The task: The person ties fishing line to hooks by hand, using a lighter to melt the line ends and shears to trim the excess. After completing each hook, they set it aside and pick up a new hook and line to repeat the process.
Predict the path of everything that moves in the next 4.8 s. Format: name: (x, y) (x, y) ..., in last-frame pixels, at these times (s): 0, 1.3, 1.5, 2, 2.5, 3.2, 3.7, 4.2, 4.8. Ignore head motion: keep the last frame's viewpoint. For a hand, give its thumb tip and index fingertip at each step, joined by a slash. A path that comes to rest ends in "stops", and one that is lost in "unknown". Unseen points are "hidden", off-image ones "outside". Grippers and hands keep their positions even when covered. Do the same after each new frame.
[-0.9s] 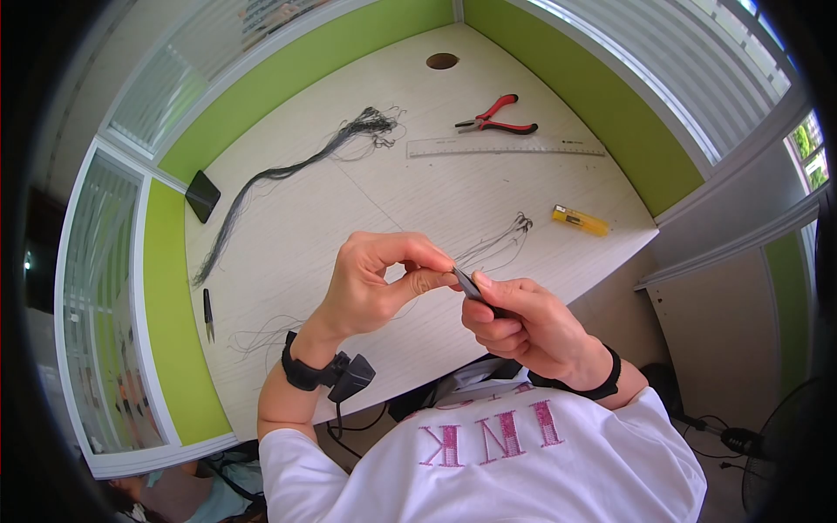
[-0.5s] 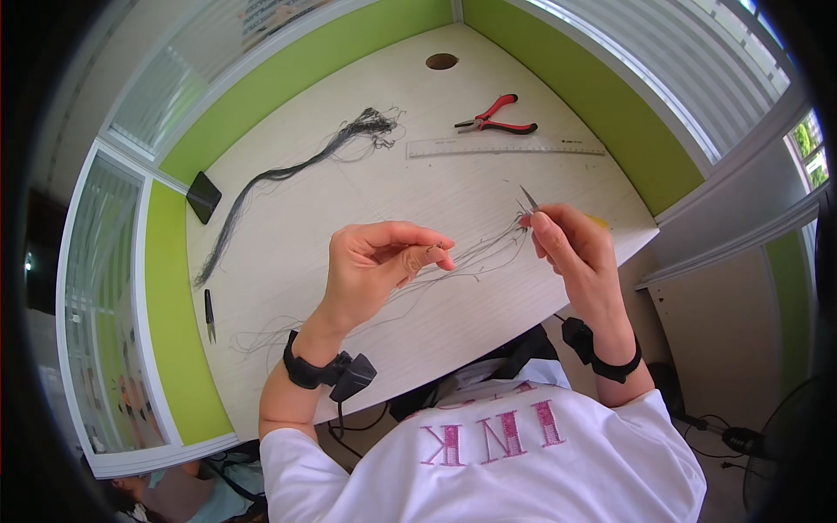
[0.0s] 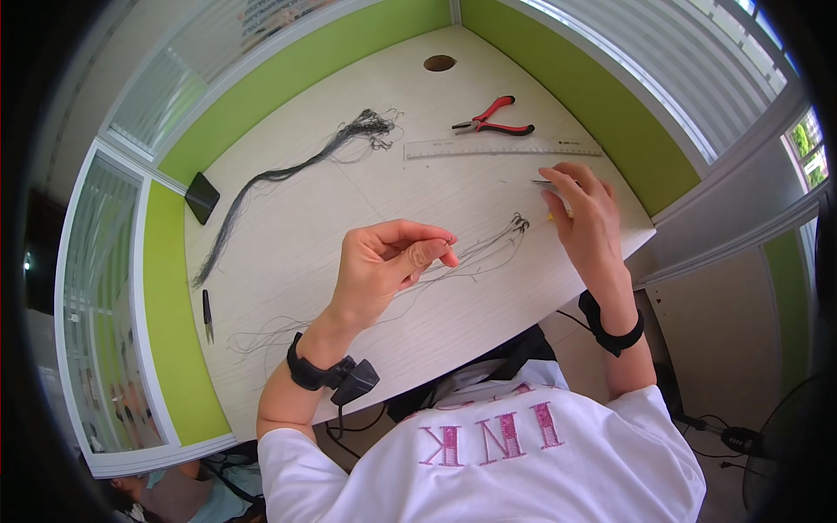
yellow lighter: (570, 222) (570, 222) (570, 222) (570, 217) (514, 231) (517, 237) (490, 251) stops
left hand: (441, 243)/(449, 239) (448, 253)/(450, 241) (446, 253)/(447, 244) (436, 240)/(442, 237) (445, 251)/(450, 245) (443, 256)/(446, 244) (451, 261)/(452, 253) (444, 258)/(447, 248) (456, 271)/(459, 263)
right hand: (550, 199)/(547, 178) (468, 248)/(473, 242) (465, 252)/(470, 246) (571, 225)/(574, 211) (486, 238)/(486, 229) (480, 247)/(476, 238) (470, 261)/(470, 241) (471, 258)/(473, 238) (471, 258)/(469, 249)

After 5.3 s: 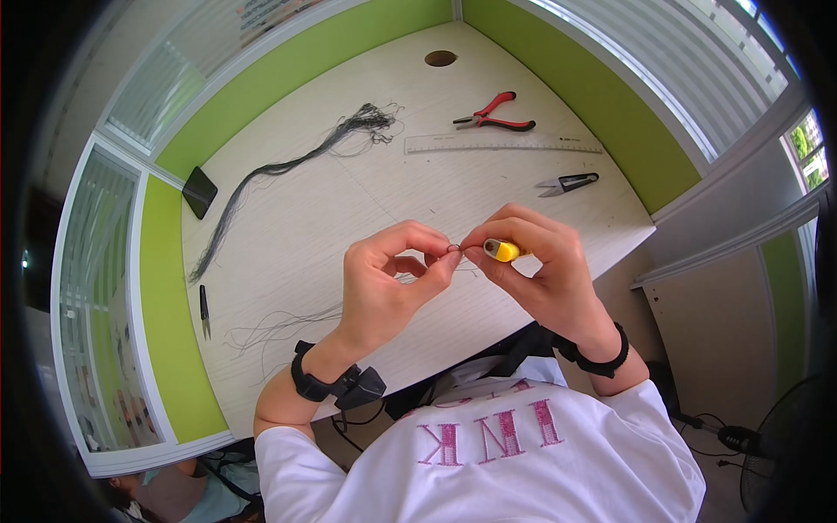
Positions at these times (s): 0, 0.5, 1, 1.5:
yellow lighter: (505, 250) (505, 231) (484, 249) (488, 242)
left hand: (453, 259)/(452, 256) (443, 250)/(442, 247) stops
right hand: (484, 261)/(477, 243) (500, 226)/(483, 258) (489, 214)/(492, 272) (490, 210)/(485, 266)

